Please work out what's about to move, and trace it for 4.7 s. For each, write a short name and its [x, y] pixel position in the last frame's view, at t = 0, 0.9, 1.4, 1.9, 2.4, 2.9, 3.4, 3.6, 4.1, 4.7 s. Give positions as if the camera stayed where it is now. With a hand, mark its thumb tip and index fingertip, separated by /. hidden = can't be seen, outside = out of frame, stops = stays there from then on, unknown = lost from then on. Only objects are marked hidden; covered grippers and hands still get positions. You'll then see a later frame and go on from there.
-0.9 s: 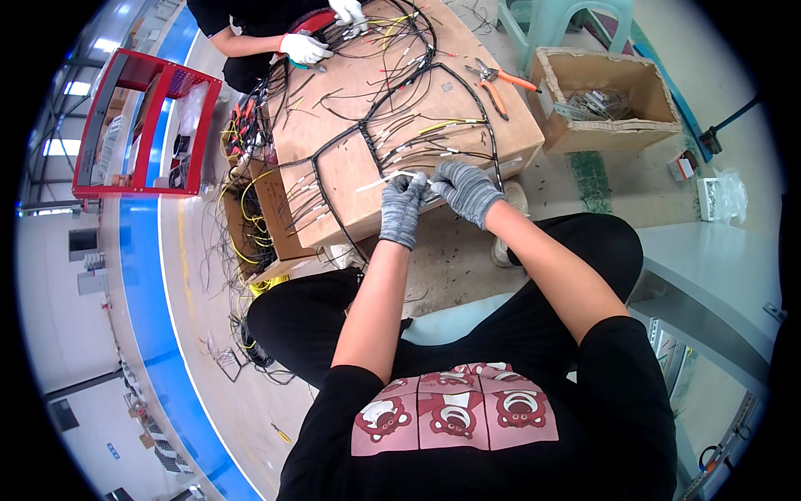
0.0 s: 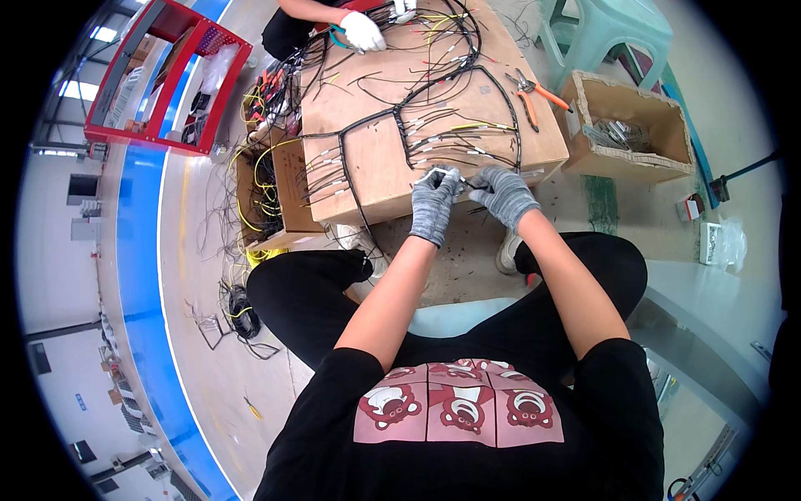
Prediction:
white marker sleeve tube: [432, 173] [369, 207] [226, 220] [219, 204] [237, 190] [275, 182] stops
left hand: [458, 172]/[459, 176] [398, 206]/[400, 203] [245, 198]/[245, 193] [239, 184]/[240, 177] [260, 179]/[262, 172] [296, 178]/[300, 174] stops
right hand: [473, 193]/[477, 184] [490, 191]/[487, 182] [403, 184]/[403, 181] [340, 166]/[338, 165] [326, 174]/[325, 174] [317, 174]/[319, 170] stops

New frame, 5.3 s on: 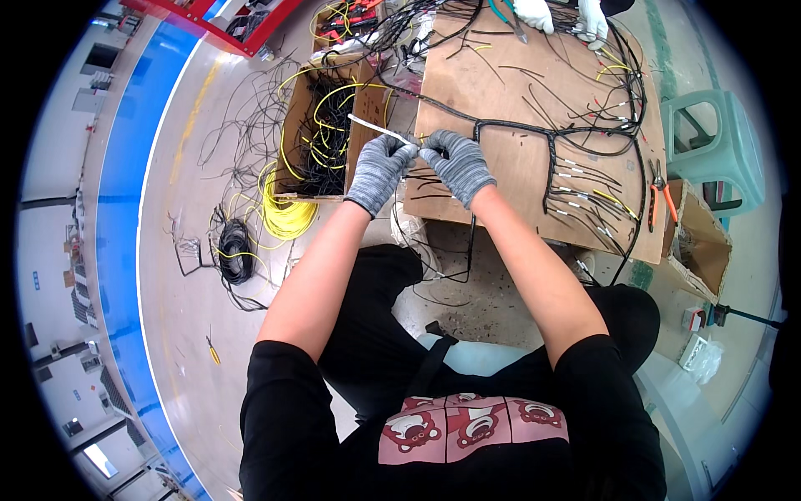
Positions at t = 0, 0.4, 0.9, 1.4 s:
white marker sleeve tube: [382, 130] [379, 132] [319, 111] [412, 125]
left hand: [414, 148]/[415, 145] [410, 141]/[411, 140] [356, 105]/[358, 109] [428, 145]/[422, 141]
right hand: [425, 153]/[429, 147] [428, 152]/[432, 146] [431, 149]/[434, 146] [449, 158]/[450, 150]

